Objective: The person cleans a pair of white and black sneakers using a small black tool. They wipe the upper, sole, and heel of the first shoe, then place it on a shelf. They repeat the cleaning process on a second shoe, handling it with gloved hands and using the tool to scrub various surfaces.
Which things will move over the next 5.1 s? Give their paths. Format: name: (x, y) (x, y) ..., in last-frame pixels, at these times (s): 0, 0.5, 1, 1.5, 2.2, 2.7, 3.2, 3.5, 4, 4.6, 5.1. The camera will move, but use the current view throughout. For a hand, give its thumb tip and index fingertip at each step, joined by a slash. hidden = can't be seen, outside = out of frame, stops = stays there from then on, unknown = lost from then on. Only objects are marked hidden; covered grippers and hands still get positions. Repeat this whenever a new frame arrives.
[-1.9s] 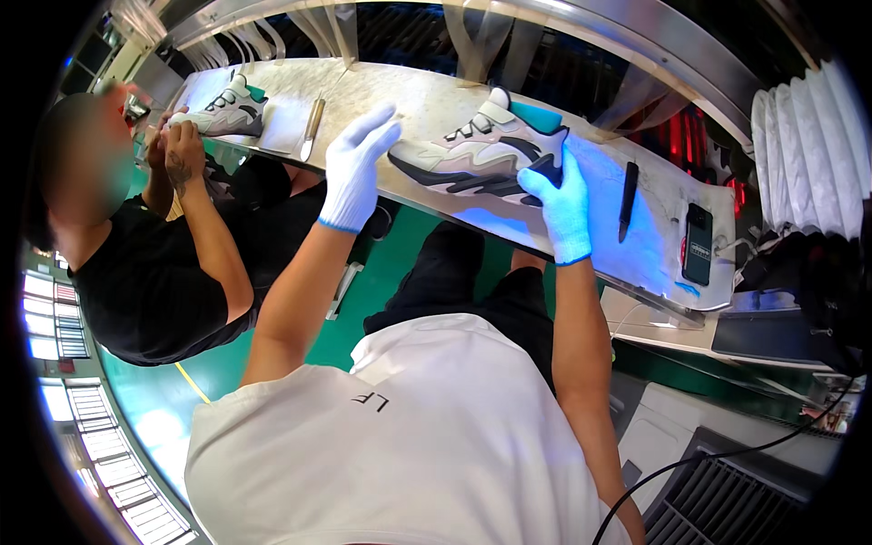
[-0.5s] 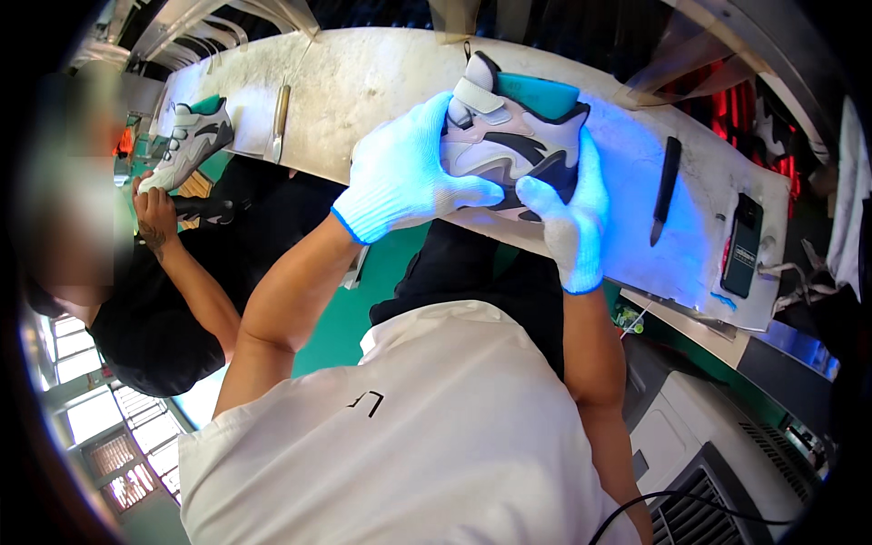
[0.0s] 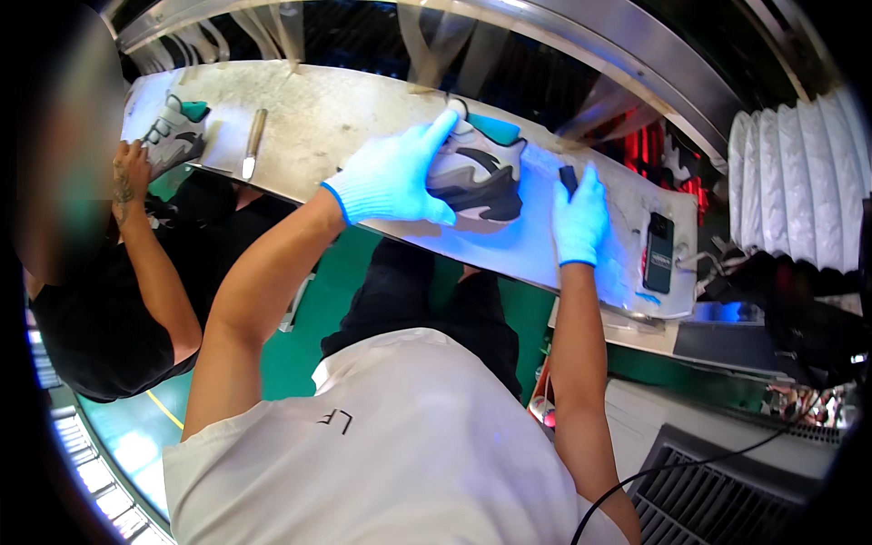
white and black sneaker: (466, 170) (442, 175) (449, 175) (462, 179) (458, 159) (461, 159) (450, 164) (457, 164) hidden hidden hidden
black-handled knife tool: (570, 185) (510, 165) (521, 159) (567, 192) (517, 224) (519, 228) (576, 229) (572, 231) (573, 233) (573, 237) (573, 241)
left hand: (444, 215)/(456, 106) (441, 219)/(450, 109) (445, 216)/(449, 112) (443, 218)/(452, 114) (433, 180)/(439, 120) (435, 187)/(441, 123) (394, 192)/(400, 132) (421, 207)/(409, 172) unknown
right hand: (558, 185)/(592, 164) (530, 109)/(524, 109) (534, 116)/(533, 122) (601, 147)/(584, 154) (494, 218)/(504, 219) (503, 229)/(511, 228) (588, 197)/(605, 195) (581, 193)/(592, 191) (578, 197)/(588, 195) (559, 186)/(567, 184) (574, 194)/(588, 193)

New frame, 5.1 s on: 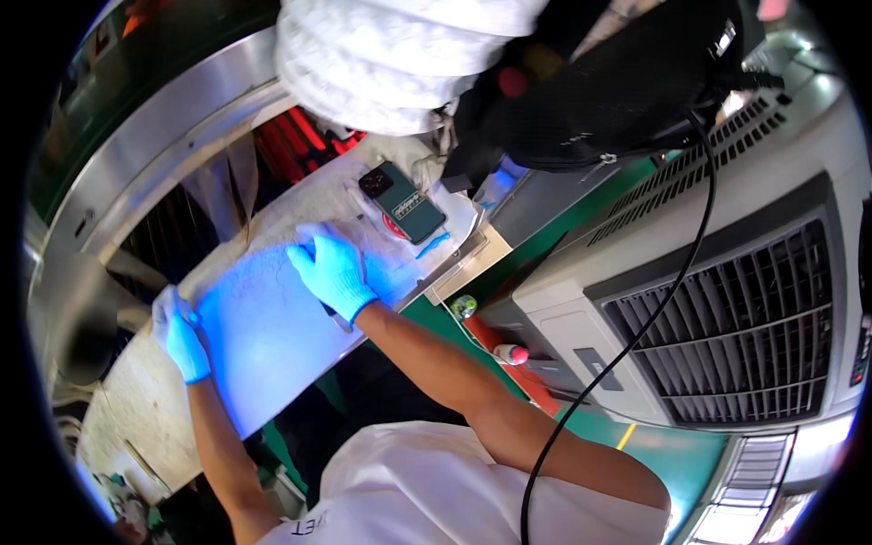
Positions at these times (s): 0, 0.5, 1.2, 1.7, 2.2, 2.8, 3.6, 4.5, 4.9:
left hand: (174, 292)/(174, 287) (209, 292)/(200, 283) (210, 289)/(198, 281) (209, 286)/(199, 280) (206, 284)/(197, 278) (205, 285)/(197, 277) (210, 280)/(201, 274) (211, 280)/(201, 271) (226, 284)/(210, 277)
right hand: (293, 250)/(302, 233) (292, 248)/(302, 233) (294, 240)/(302, 220) (298, 239)/(305, 221) (301, 234)/(310, 218) (300, 238)/(306, 223) (306, 231)/(313, 214) (307, 226)/(315, 208) (308, 219)/(317, 200)

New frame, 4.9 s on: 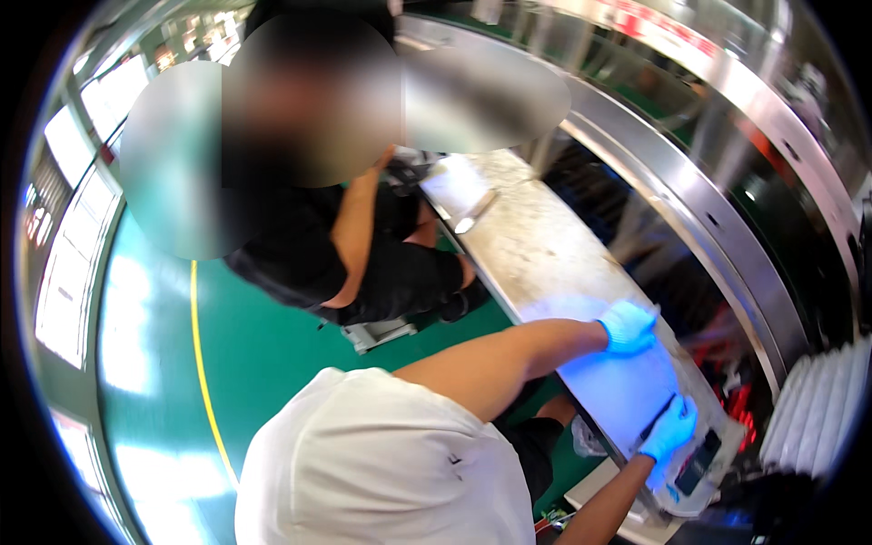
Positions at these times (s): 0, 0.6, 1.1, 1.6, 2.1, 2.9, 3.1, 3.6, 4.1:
left hand: (644, 338)/(645, 321) (646, 337)/(641, 327) (642, 338)/(637, 329) (642, 344)/(639, 337) (629, 346)/(635, 340) (627, 348)/(632, 336) (626, 349)/(631, 336) (627, 348)/(632, 335) (626, 338)/(629, 325)
right hand: (678, 395)/(687, 396) (670, 398)/(684, 395) (649, 335)/(657, 335) (653, 337)/(660, 333) (639, 339)/(649, 331) (635, 334)/(641, 331) (636, 335)/(642, 330) stops

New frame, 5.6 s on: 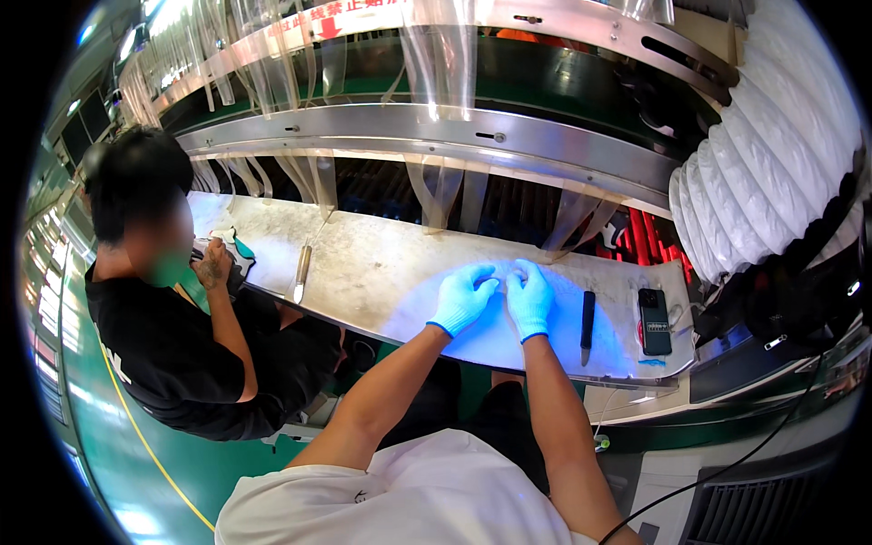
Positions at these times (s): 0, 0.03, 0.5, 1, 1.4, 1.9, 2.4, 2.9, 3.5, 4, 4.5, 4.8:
white sneaker upper on teal last: (612, 236) (612, 236) (612, 236) (612, 236) (612, 236) (572, 263) (512, 300) (462, 331) (456, 333) (470, 319) (500, 324) (500, 327)
black and grey shoe sole: (655, 109) (655, 109) (655, 109) (655, 109) (655, 109) (655, 109) (655, 109) (648, 98) (535, 331) (520, 324) (521, 384) (522, 381)
left hand: (494, 282)/(489, 270) (494, 283)/(489, 270) (492, 281)/(487, 269) (491, 280)/(486, 267) (492, 286)/(488, 272) (501, 285)/(498, 273) (489, 306)/(483, 260) (479, 344)/(436, 298) (457, 387)/(429, 335) (463, 356)/(478, 341) (508, 351)/(494, 305) (496, 368)/(502, 350)
right hand: (511, 274)/(518, 263) (512, 274)/(517, 263) (509, 273)/(514, 262) (509, 273)/(513, 263) (608, 225)/(632, 220) (607, 203)/(619, 198) (553, 258)/(547, 247) (644, 117)/(654, 119) (513, 398)/(518, 386) (534, 381)/(538, 361) (542, 377)/(559, 348) (542, 380)/(551, 354)

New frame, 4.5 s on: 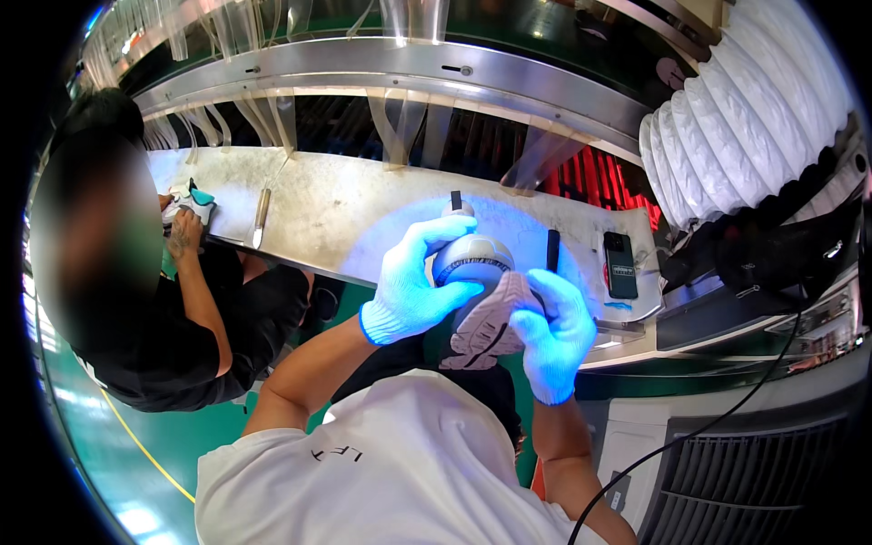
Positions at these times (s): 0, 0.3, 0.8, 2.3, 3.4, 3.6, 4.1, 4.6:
white sneaker upper on teal last: (467, 256) (466, 260) (467, 284) (464, 288) (472, 275) (473, 264) (466, 261) (460, 269)
black and grey shoe sole: (488, 323) (488, 320) (476, 351) (451, 364) (423, 358) (415, 348) (400, 328) (394, 316)
left hand: (476, 283)/(461, 234) (463, 302)/(470, 280) (459, 361)/(443, 338) (447, 373)/(463, 307) (434, 366)/(444, 308) (425, 352)/(439, 296) (421, 329)/(424, 281) (421, 308)/(411, 266)
right hand: (513, 309)/(529, 280) (512, 312)/(521, 286) (472, 360)/(494, 335) (447, 364)/(496, 325) (418, 348)/(465, 289) (407, 342)/(458, 286) (393, 325)/(440, 275) (407, 330)/(455, 295)

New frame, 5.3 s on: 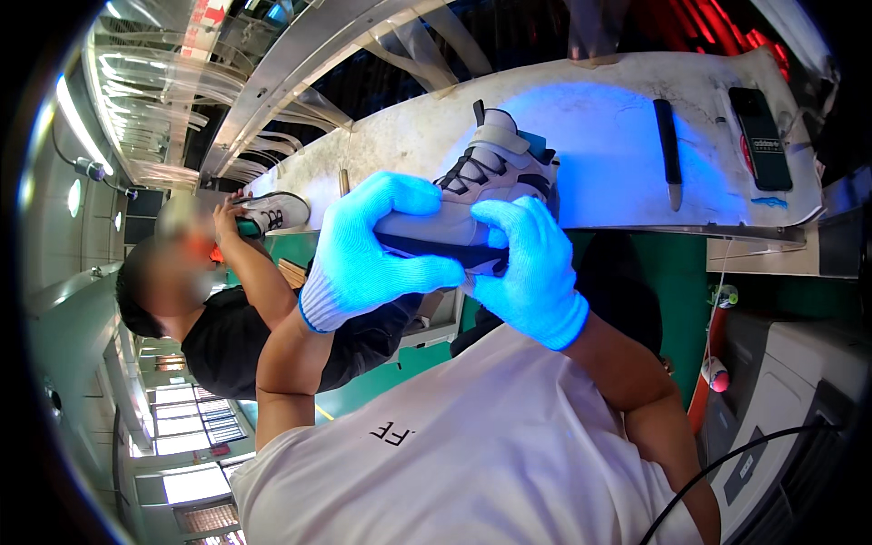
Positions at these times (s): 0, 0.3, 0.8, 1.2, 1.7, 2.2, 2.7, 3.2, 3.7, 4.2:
white sneaker upper on teal last: (470, 187) (483, 165) (482, 167) (476, 169) (474, 164) (478, 167) (477, 167) (473, 170) (474, 172) (484, 170)
black and grey shoe sole: (461, 253) (471, 223) (469, 225) (466, 221) (468, 214) (472, 217) (473, 216) (470, 219) (472, 225) (484, 218)
left hand: (450, 270)/(432, 203) (452, 228)/(426, 165) (439, 243)/(417, 177) (418, 224)/(418, 162) (437, 235)/(419, 161) (442, 225)/(415, 166) (435, 232)/(416, 165) (427, 186)/(420, 166) (455, 217)/(435, 190) (470, 224)/(449, 192)
right hand: (457, 268)/(479, 209) (458, 249)/(499, 194) (476, 245)/(512, 214) (462, 248)/(488, 171) (463, 240)/(487, 168) (477, 244)/(505, 194) (492, 240)/(517, 210) (490, 239)/(502, 174) stops

